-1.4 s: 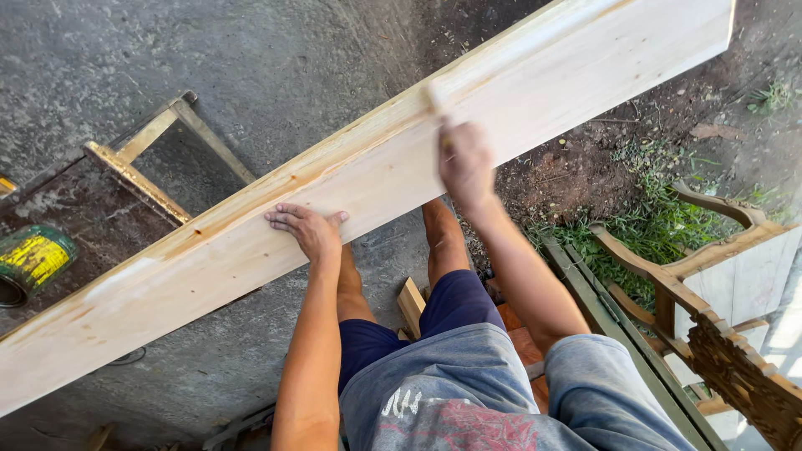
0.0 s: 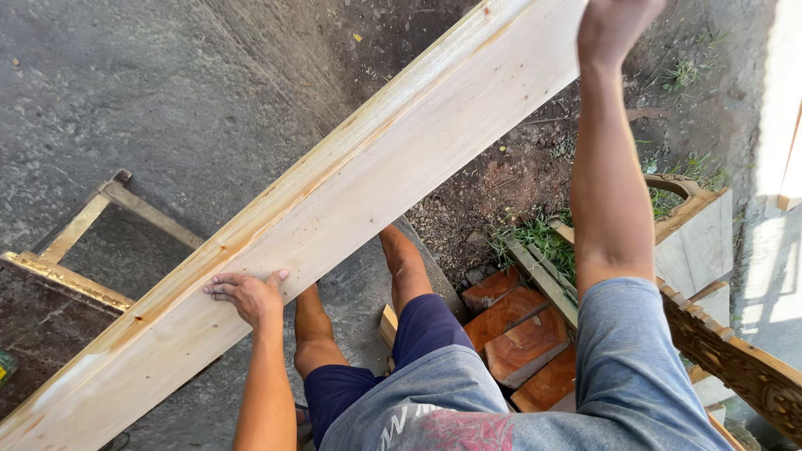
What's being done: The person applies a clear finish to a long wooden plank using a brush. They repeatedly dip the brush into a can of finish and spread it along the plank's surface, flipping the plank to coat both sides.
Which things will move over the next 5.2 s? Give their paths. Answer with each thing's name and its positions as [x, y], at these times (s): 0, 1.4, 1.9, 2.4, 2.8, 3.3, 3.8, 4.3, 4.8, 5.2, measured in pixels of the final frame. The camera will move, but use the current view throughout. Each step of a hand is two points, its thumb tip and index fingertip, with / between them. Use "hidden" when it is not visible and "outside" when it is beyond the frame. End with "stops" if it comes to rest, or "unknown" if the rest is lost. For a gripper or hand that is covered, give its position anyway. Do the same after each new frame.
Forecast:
yellow-handled paintbrush: hidden [510, 19] [159, 276] outside outside outside outside outside outside [307, 165]
left hand: [288, 273]/[212, 280] [289, 267]/[215, 277] [273, 266]/[225, 269] [141, 372]/[82, 409] [140, 373]/[89, 405] [143, 375]/[90, 404] [142, 373]/[90, 404] [132, 378]/[88, 404] [145, 368]/[90, 396] [214, 329]/[162, 342]
right hand: outside/[592, 9] [511, 27]/[501, 31] [174, 275]/[162, 271] outside outside outside outside outside outside [337, 143]/[326, 146]

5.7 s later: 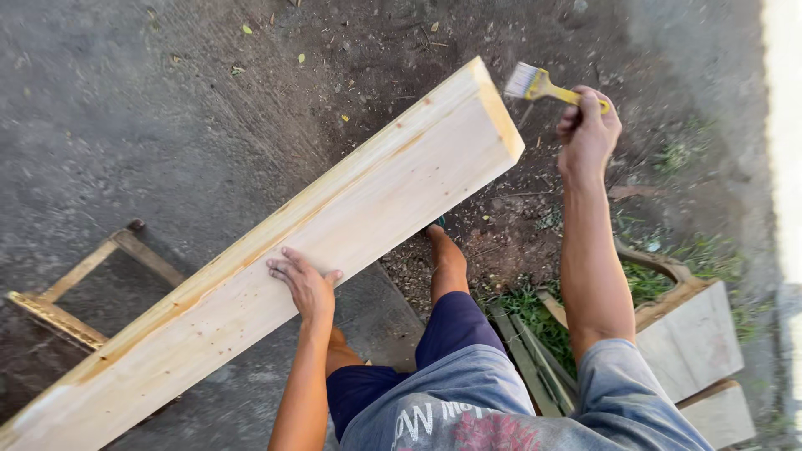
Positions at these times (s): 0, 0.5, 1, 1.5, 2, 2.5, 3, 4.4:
yellow-handled paintbrush: [549, 89] [520, 63] [505, 65] [503, 69] [534, 48] [312, 231] outside outside
left hand: [342, 271]/[281, 248] [337, 270]/[277, 248] [337, 270]/[277, 248] [341, 266]/[283, 246] [305, 314]/[267, 302] [323, 442]/[305, 440] outside outside
right hand: [591, 90]/[582, 88] [550, 57]/[539, 59] [544, 62]/[534, 63] [543, 62]/[536, 63] [575, 59]/[567, 55] [336, 223]/[331, 220] outside outside

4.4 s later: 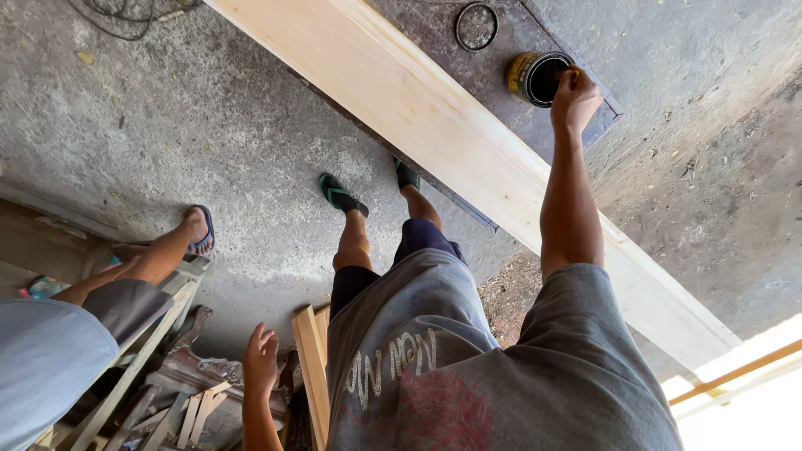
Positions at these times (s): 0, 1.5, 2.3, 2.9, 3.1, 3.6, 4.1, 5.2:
yellow-handled paintbrush: [561, 76] outside outside outside outside outside outside outside
left hand: [272, 336]/[262, 324] [157, 243]/[148, 233] outside outside outside outside outside outside
right hand: [573, 71]/[571, 64] outside outside outside outside outside outside outside

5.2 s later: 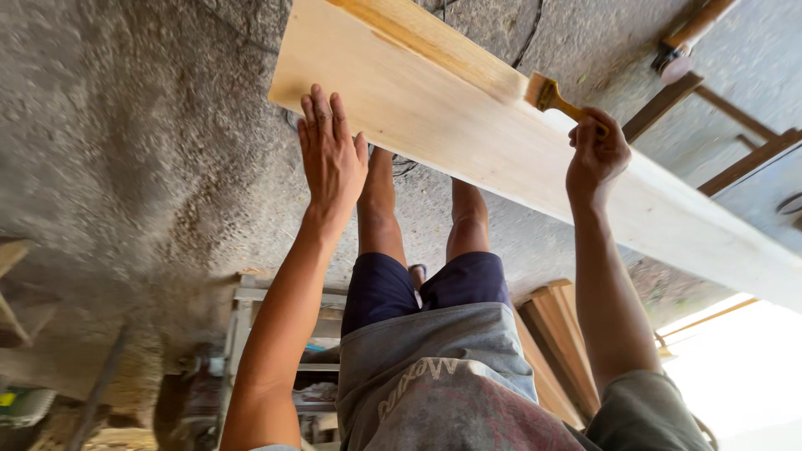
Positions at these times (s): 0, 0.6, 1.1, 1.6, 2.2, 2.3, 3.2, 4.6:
yellow-handled paintbrush: [559, 103] [593, 137] [579, 137] [547, 125] [668, 301] [674, 314] outside outside
left hand: [361, 135]/[332, 95] [395, 133]/[370, 86] [391, 129]/[369, 83] [390, 141]/[377, 89] [471, 234]/[479, 207] [519, 244]/[532, 217] [642, 256]/[667, 235] [648, 250]/[669, 231]
right hand: [585, 116]/[581, 108] [616, 150]/[612, 143] [600, 156]/[597, 148] [535, 142]/[546, 131] [672, 319]/[671, 310] [678, 331]/[676, 323] outside outside

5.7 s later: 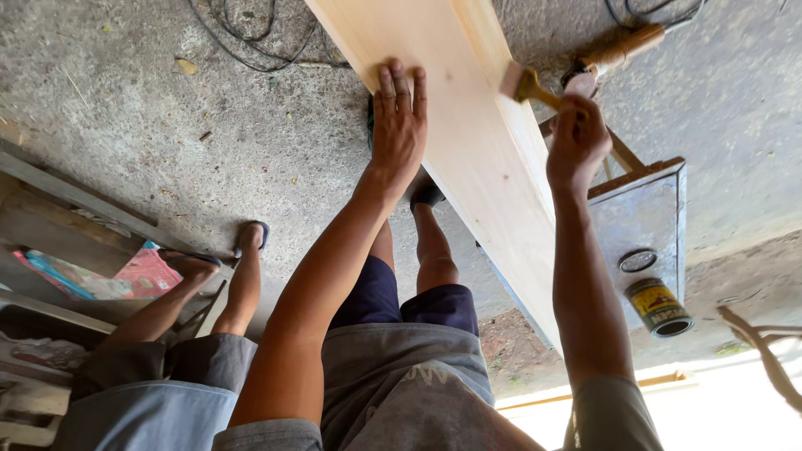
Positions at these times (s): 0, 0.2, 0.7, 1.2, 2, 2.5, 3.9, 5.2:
yellow-handled paintbrush: [536, 91] [551, 96] [561, 174] [563, 177] [567, 182] [577, 223] [602, 308] [569, 335]
left hand: [414, 109]/[416, 67] [409, 109]/[413, 67] [410, 111]/[410, 67] [417, 116]/[411, 69] [410, 113]/[403, 62] [400, 116]/[398, 56] [485, 223]/[516, 185] [457, 286]/[483, 247]
right hand: [572, 100]/[565, 93] [582, 115]/[575, 107] [589, 183]/[584, 176] [540, 21]/[534, 18] [591, 194]/[588, 187] [590, 236]/[589, 230] [597, 317]/[601, 313] [563, 348]/[565, 341]

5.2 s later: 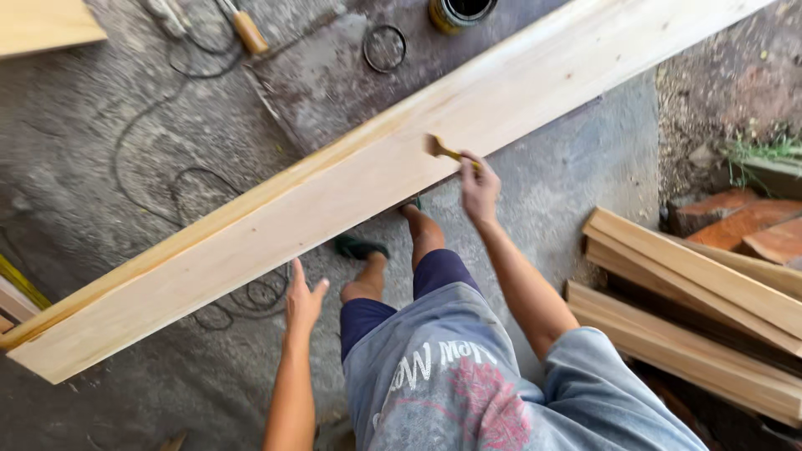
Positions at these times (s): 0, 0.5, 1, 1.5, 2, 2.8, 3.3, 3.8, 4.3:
yellow-handled paintbrush: [445, 152] [583, 198] [551, 42] outside outside [456, 33] [169, 244] outside outside
left hand: [327, 283]/[293, 259] [311, 386]/[296, 375] [347, 403]/[332, 394] [394, 390]/[375, 381] [422, 391]/[402, 384] [385, 373]/[368, 369] [348, 445]/[342, 444] outside outside
right hand: [464, 160]/[462, 152] [599, 207]/[590, 200] [580, 41]/[571, 31] outside outside [477, 16]/[473, 15] [176, 234]/[176, 231] outside outside

